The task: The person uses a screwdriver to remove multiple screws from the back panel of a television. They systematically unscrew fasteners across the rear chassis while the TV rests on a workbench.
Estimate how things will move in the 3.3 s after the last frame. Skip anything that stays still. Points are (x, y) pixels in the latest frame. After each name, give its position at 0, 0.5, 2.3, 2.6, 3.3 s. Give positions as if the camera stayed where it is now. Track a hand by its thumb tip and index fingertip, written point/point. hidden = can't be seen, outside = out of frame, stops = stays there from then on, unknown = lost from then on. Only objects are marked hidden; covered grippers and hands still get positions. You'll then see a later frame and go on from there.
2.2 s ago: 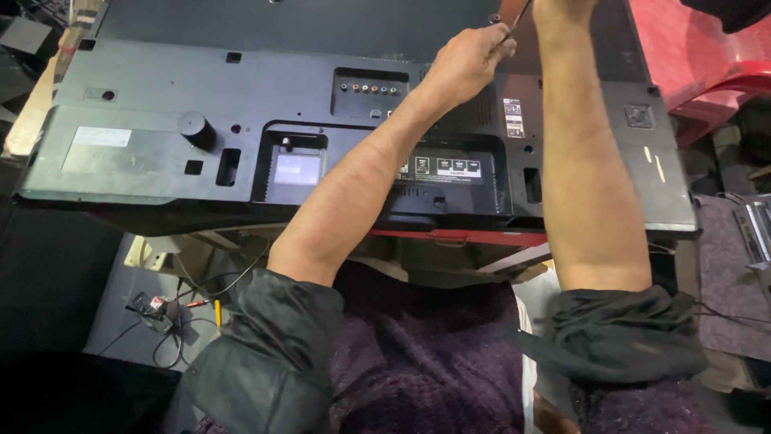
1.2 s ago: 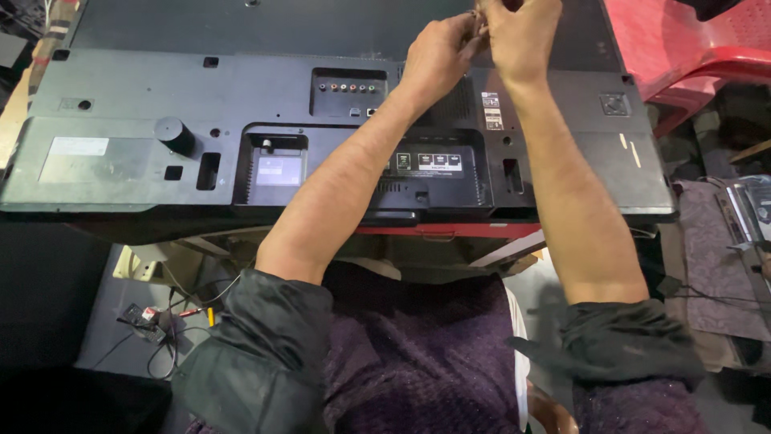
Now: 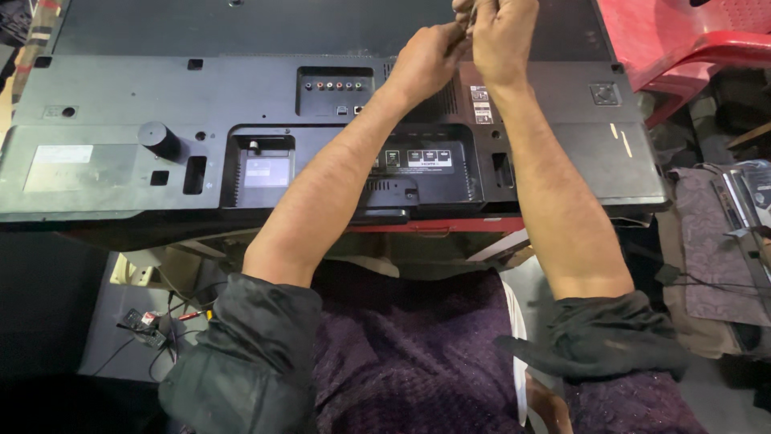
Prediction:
orange-handled screwdriver: (476, 12) (476, 16) outside outside (453, 50)
left hand: (469, 43)/(465, 39) (463, 59)/(454, 53) (472, 51)/(461, 39) (440, 11)/(434, 21) (422, 101)/(419, 94)
right hand: outside/(462, 1) outside/(467, 0) outside outside (451, 15)/outside

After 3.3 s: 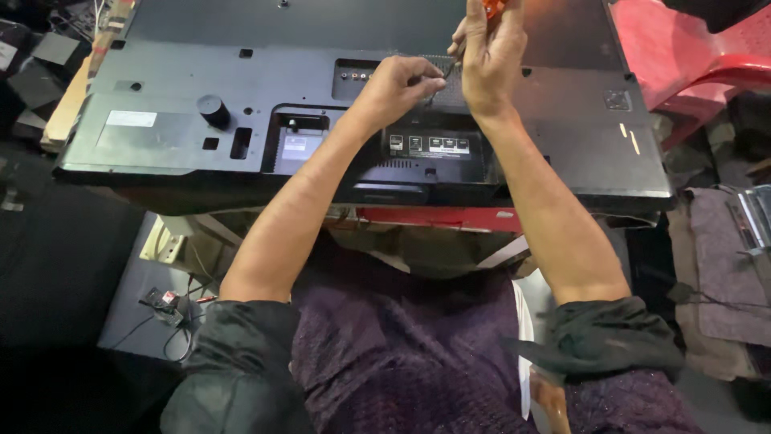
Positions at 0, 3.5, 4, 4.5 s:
orange-handled screwdriver: (473, 36) (441, 37) (442, 40) (438, 46)
left hand: (443, 82)/(441, 78) (440, 65)/(439, 67) (446, 72)/(435, 76) (445, 74)/(426, 79)

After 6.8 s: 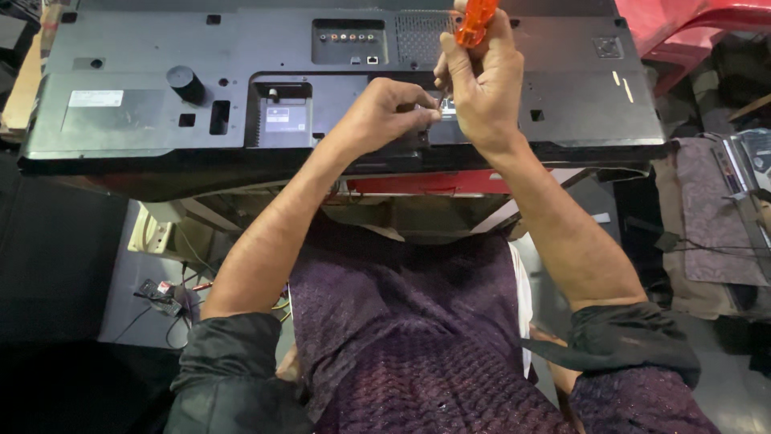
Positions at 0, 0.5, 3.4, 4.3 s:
orange-handled screwdriver: (461, 54) (452, 62) (440, 64) (437, 80)

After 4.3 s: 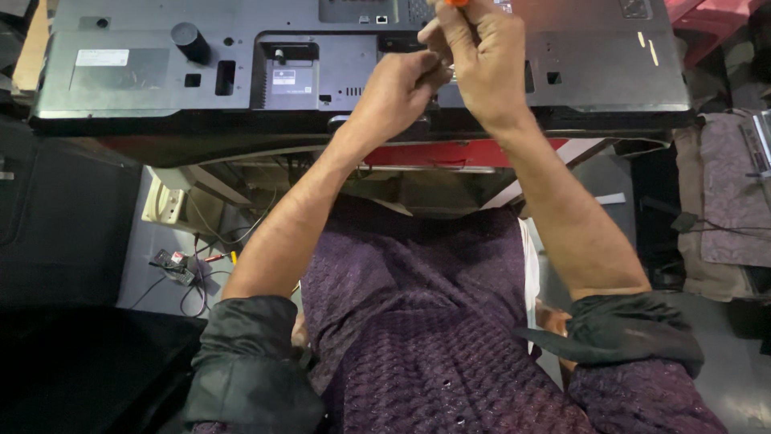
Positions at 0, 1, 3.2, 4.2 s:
orange-handled screwdriver: (448, 30) (458, 25) outside outside
left hand: (449, 74)/(443, 71) (451, 83)/(445, 72) (255, 15)/(269, 41) (333, 71)/(335, 73)
right hand: (439, 9)/(434, 19) (453, 10)/(442, 9) outside outside

